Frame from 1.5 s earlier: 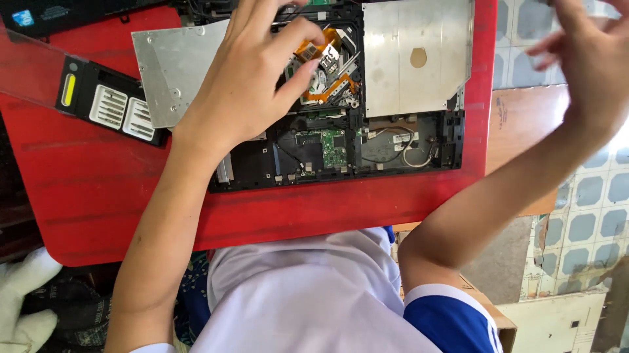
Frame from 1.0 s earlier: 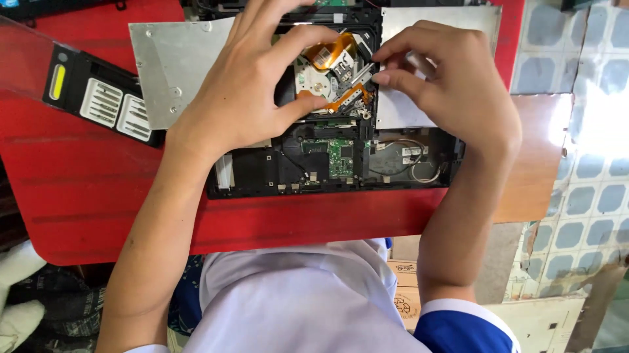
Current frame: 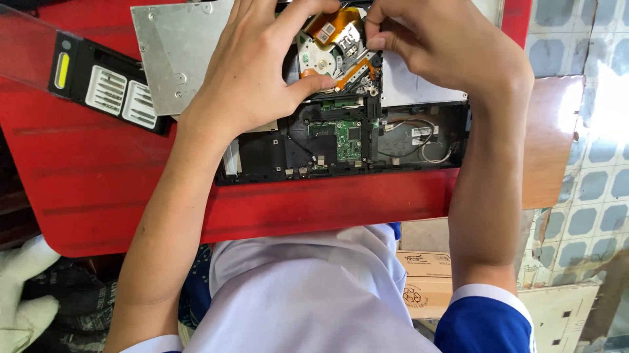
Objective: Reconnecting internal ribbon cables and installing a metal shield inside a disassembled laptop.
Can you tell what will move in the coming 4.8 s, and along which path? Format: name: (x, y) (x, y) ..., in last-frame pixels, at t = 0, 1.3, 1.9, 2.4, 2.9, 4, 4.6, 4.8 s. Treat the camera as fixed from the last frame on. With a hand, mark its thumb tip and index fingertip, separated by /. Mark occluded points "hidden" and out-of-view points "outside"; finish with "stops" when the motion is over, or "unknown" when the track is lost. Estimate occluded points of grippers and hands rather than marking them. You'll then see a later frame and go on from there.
optical drive laser assembly with orange ribbon cables: (339, 47) (340, 49) (341, 52) (342, 58) stops
left hand: (328, 84)/(334, 9) (318, 69)/(329, 8) (323, 71)/(332, 9) (326, 69)/(331, 9) (326, 74)/(336, 10) (325, 70)/(331, 26) (322, 70)/(328, 20) (322, 72)/(327, 22)
right hand: (385, 44)/(380, 40) (384, 50)/(378, 46) (390, 51)/(379, 45) (393, 56)/(380, 48) (382, 63)/(376, 56) (398, 26)/(393, 36) (382, 45)/(391, 42) (391, 47)/(392, 40)

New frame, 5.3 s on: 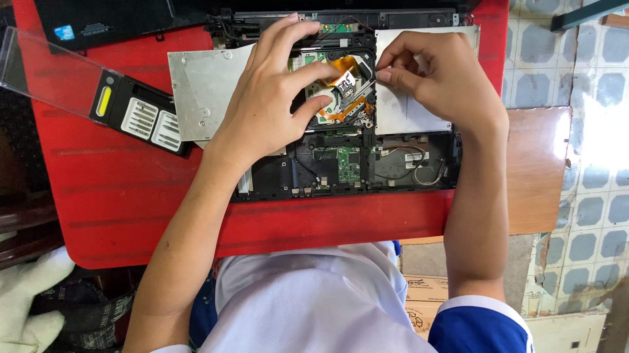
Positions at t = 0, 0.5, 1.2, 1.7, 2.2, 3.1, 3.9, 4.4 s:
left hand: (326, 100)/(332, 76) (328, 100)/(336, 85) (331, 100)/(341, 88) (333, 99)/(345, 85) (335, 116)/(339, 83) (328, 126)/(345, 65) stops
right hand: (384, 78)/(384, 70) (385, 80)/(381, 72) (388, 81)/(383, 73) (397, 105)/(377, 86) (393, 109)/(377, 88) (391, 98)/(384, 84) (392, 95)/(380, 84) (392, 85)/(378, 79)

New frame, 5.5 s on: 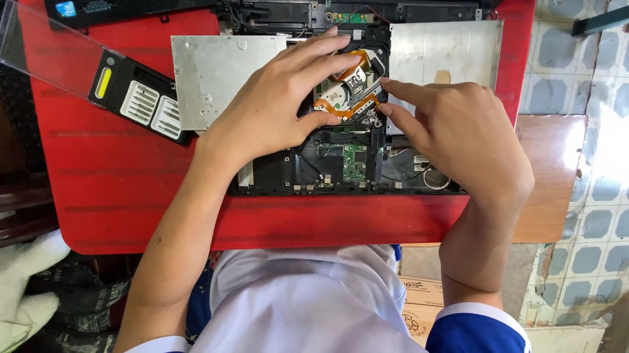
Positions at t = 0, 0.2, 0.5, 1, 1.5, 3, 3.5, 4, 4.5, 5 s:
left hand: (333, 121)/(357, 55) (334, 122)/(361, 57) (338, 120)/(360, 60) (332, 134)/(361, 59) (331, 125)/(352, 56) (332, 120)/(343, 51) (333, 122)/(339, 65) stops
right hand: (386, 102)/(393, 83) (386, 103)/(392, 85) (436, 60)/(434, 44) (389, 86)/(384, 80) (386, 88)/(386, 82) (383, 87)/(381, 84) stops

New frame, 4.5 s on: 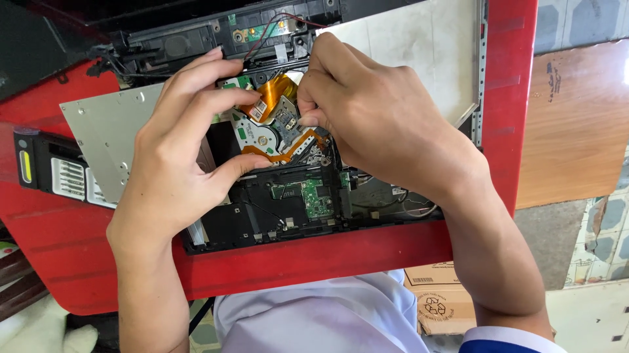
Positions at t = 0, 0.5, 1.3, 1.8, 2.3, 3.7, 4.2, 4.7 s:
optical drive laser assembly with orange ribbon cables: (278, 120) (279, 120) (278, 132) (281, 137) (276, 141) (294, 142) (283, 142) (293, 142)
slim silver precision screwdriver: hidden hidden (398, 66) (364, 85) hidden hidden hidden hidden
left hand: (271, 163)/(253, 102) (273, 164)/(254, 103) (270, 171)/(254, 124) (286, 174)/(276, 145) (306, 206)/(297, 143) (322, 211)/(312, 139) (321, 205)/(315, 137) (325, 210)/(319, 134)
right hand: (322, 108)/(321, 105) (323, 108)/(320, 108) (357, 55)/(356, 41) (328, 85)/(330, 79) (325, 91)/(329, 83) unknown

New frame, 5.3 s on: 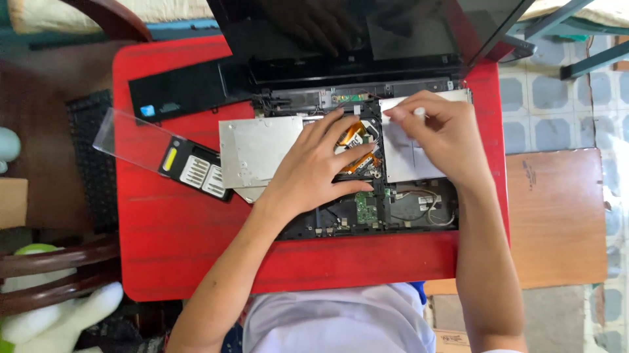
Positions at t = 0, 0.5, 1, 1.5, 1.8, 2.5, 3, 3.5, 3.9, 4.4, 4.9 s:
slim silver precision screwdriver: (419, 114) (426, 134) (415, 140) (411, 135) (422, 138) (414, 146) (400, 158) hidden hidden hidden hidden
left hand: (375, 193)/(369, 149) (348, 153)/(345, 131) (308, 143)/(303, 106) (281, 181)/(275, 110) (267, 169)/(255, 104) (269, 140)/(241, 79) (346, 148)/(346, 131) (350, 159)/(348, 119) (349, 159)/(344, 116) stops
right hand: (398, 112)/(394, 122) (397, 131)/(404, 137) (395, 128)/(395, 117) (396, 135)/(392, 119) (399, 129)/(402, 123) (395, 135)/(395, 129) (386, 145)/(375, 147) (380, 148)/(368, 149) (380, 148)/(367, 149) (387, 143)/(376, 145) (386, 148)/(370, 146)

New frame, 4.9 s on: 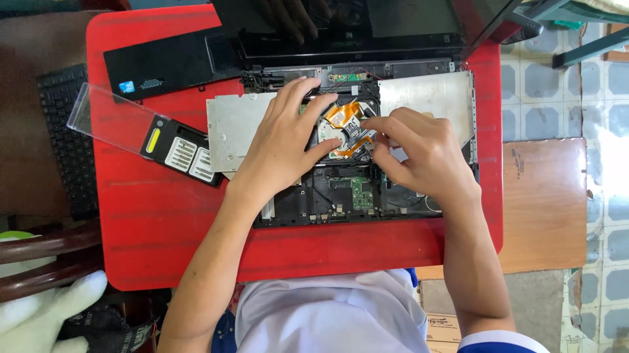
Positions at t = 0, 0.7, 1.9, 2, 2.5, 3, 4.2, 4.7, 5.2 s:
right hand: (380, 131)/(363, 128) (375, 134)/(362, 128) (384, 126)/(373, 104) (384, 126)/(372, 105) (376, 130)/(373, 110) (382, 138)/(371, 117) (386, 136)/(375, 113) (387, 141)/(371, 123) (369, 140)/(366, 128)

